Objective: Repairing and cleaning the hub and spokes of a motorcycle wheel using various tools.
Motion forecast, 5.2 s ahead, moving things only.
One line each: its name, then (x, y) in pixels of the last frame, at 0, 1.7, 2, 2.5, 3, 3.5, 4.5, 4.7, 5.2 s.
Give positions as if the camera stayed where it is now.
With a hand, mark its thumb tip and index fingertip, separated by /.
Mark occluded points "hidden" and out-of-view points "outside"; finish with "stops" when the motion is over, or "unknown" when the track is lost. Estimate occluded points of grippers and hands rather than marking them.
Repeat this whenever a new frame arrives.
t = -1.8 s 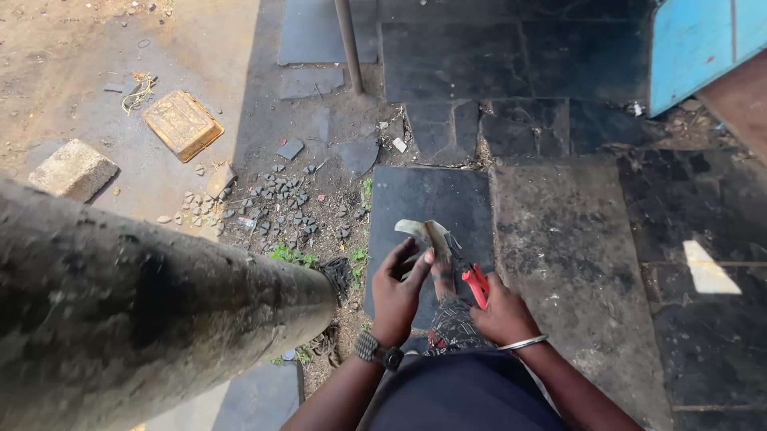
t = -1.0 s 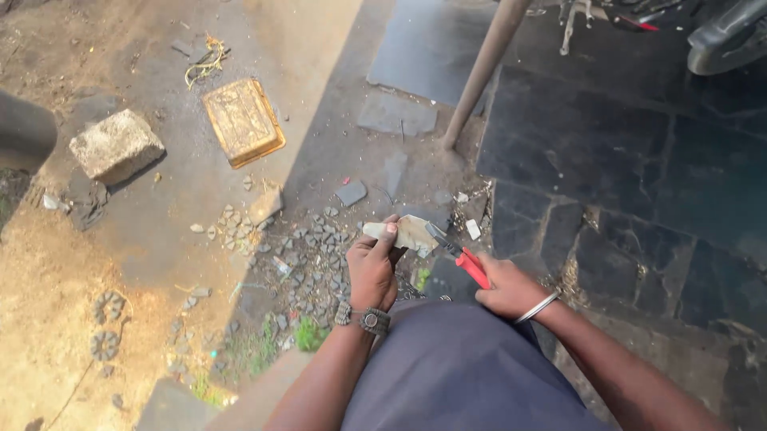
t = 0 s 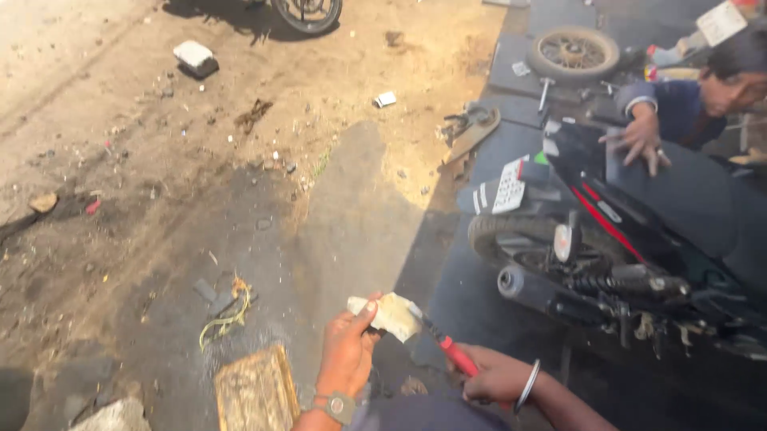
red-handled pliers: (445, 342) (559, 163) (552, 155) (623, 124) hidden hidden outside outside outside
thin grey sheet scrap: (388, 314) outside outside (687, 15) (747, 70) outside outside outside outside
left hand: (372, 304)/(382, 297) outside outside (698, 15)/(687, 23) unknown
right hand: (469, 397)/(454, 375) (543, 161)/(549, 162) (542, 142)/(545, 149) (621, 107)/(614, 123) unknown

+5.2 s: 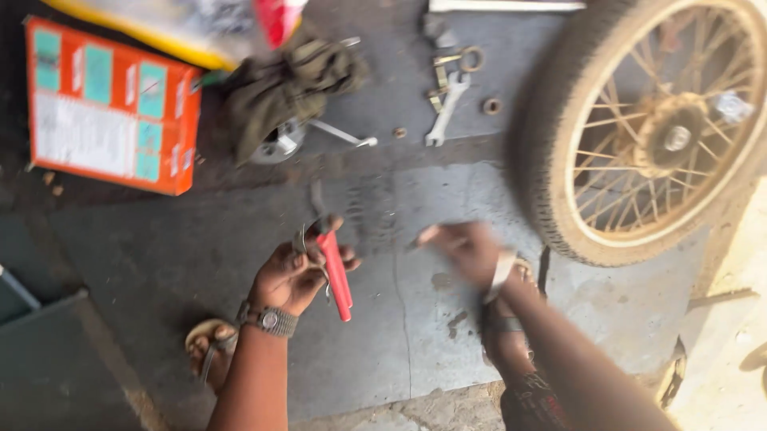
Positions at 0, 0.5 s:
red-handled pliers: (328, 245) (360, 246)
thin grey sheet scrap: (307, 251) (348, 258)
spoked motorcycle wheel: (665, 135) (649, 108)
left hand: (300, 249)/(318, 246) (352, 245)/(361, 244)
right hand: (437, 236)/(425, 233) (550, 167)/(574, 126)

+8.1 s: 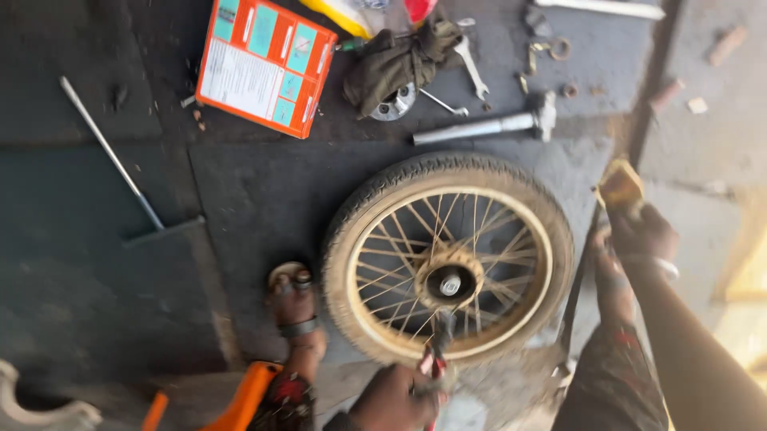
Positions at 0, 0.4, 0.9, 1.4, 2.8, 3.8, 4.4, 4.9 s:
red-handled pliers: (436, 353) (444, 407) (490, 397) (444, 392) outside (429, 416) (416, 405) (416, 405)
thin grey sheet scrap: (436, 383) (399, 378) (407, 389) (375, 395) outside outside outside outside
orange plastic stool: (228, 409) (228, 409) (228, 409) (324, 423) outside stops
green and silver grease sachet: (620, 188) (460, 388) (399, 310) stops
left hand: (435, 400)/(434, 400) (413, 371)/(406, 375) (421, 389)/(414, 390) (396, 388)/(384, 388) outside outside outside outside
right hand: (610, 207)/(622, 219) (472, 396)/(481, 377) (395, 339)/(402, 338) (327, 400)/(317, 402) (412, 408)/(406, 387) (424, 322)/(414, 326) (414, 323)/(409, 323) (425, 327)/(429, 320)

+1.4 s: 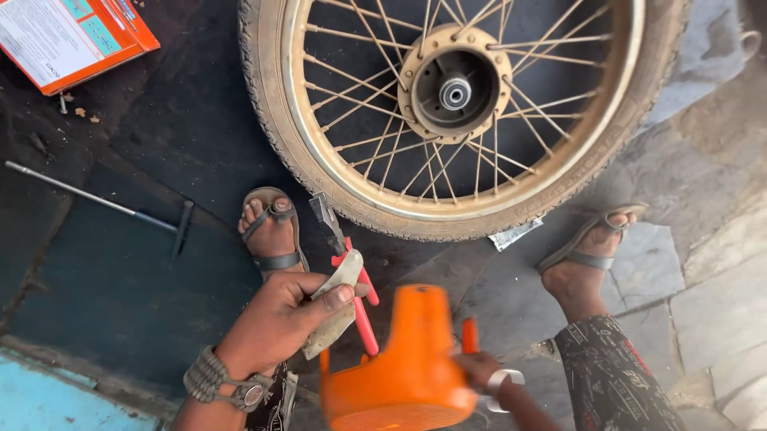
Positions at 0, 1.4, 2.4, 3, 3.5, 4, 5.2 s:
red-handled pliers: (344, 255) outside (477, 320) (436, 308) stops
thin grey sheet scrap: (334, 305) (332, 418) (198, 386) (237, 396) (306, 397) (335, 415) (421, 418)
orange plastic stool: (398, 371) (399, 399) stops
green and silver grease sachet: (515, 232) (515, 232) (515, 232) (515, 232) (515, 232) (515, 232) (497, 300)
left hand: (352, 287)/(368, 297) outside/(381, 397) (219, 406)/(236, 353) outside/(249, 394) (295, 430)/(292, 401) outside/(316, 419) outside/(429, 419)
right hand: (458, 355)/(455, 362) (384, 307)/(381, 285) (510, 219)/(502, 231) (503, 227)/(504, 233) (524, 227)/(527, 215) (527, 227)/(526, 218) (491, 399)/(487, 348)

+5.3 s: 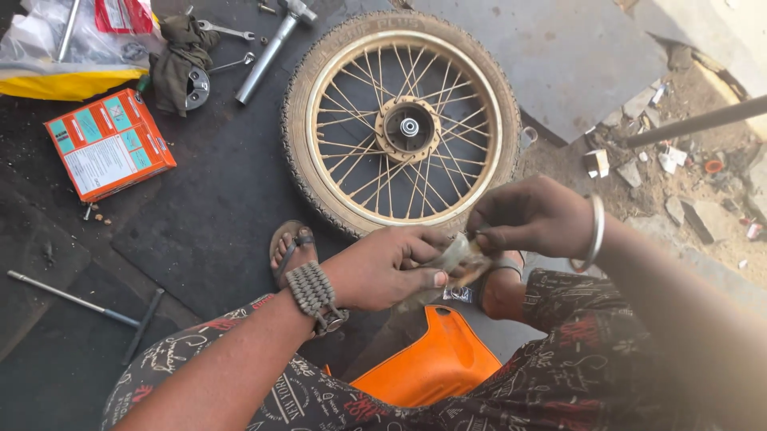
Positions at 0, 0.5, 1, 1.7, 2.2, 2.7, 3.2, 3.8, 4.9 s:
thin grey sheet scrap: (443, 261) (378, 250) (402, 223) (434, 211) (424, 208) (431, 210) (436, 214) (400, 198) (372, 219)
green and silver grease sachet: (467, 263) (476, 253) (466, 264) (446, 277) (430, 248) (431, 254) (436, 251) (425, 275) (454, 277)
left hand: (447, 281)/(455, 277) (396, 239)/(392, 239) (403, 236)/(391, 199) (433, 302)/(431, 227) (442, 257)/(426, 233) (445, 256)/(431, 234) (444, 258)/(435, 236) (424, 256)/(411, 219) (385, 217)/(385, 208)
right hand: (484, 243)/(468, 226) (482, 219)/(481, 211) (470, 246)/(487, 227) (475, 280)/(470, 260) (485, 235)/(471, 215) (467, 243)/(451, 226) (452, 240)/(464, 239) (460, 260)/(466, 264) (425, 259)/(438, 267)

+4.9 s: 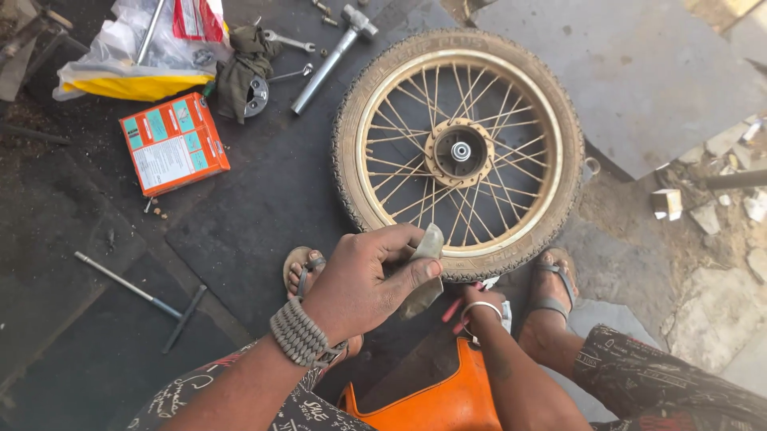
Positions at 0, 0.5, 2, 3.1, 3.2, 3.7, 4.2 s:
red-handled pliers: (461, 304) (529, 268) (489, 280) (471, 257) (472, 257) (464, 266) (457, 274)
thin grey sheet scrap: (423, 269) (414, 310) (417, 275) (407, 294) (406, 292) (402, 300) (397, 312)
left hand: (438, 271)/(437, 258) (432, 292)/(436, 284) (432, 287)/(430, 279) (424, 265)/(429, 274) (423, 266)/(430, 274) (416, 262)/(422, 271) (421, 267)/(420, 281)
right hand: (462, 286)/(474, 296) (508, 284)/(516, 275) (505, 321)/(498, 295) (483, 277)/(482, 255) (480, 288)/(480, 265) (471, 293)/(468, 286) (460, 303)/(469, 303)

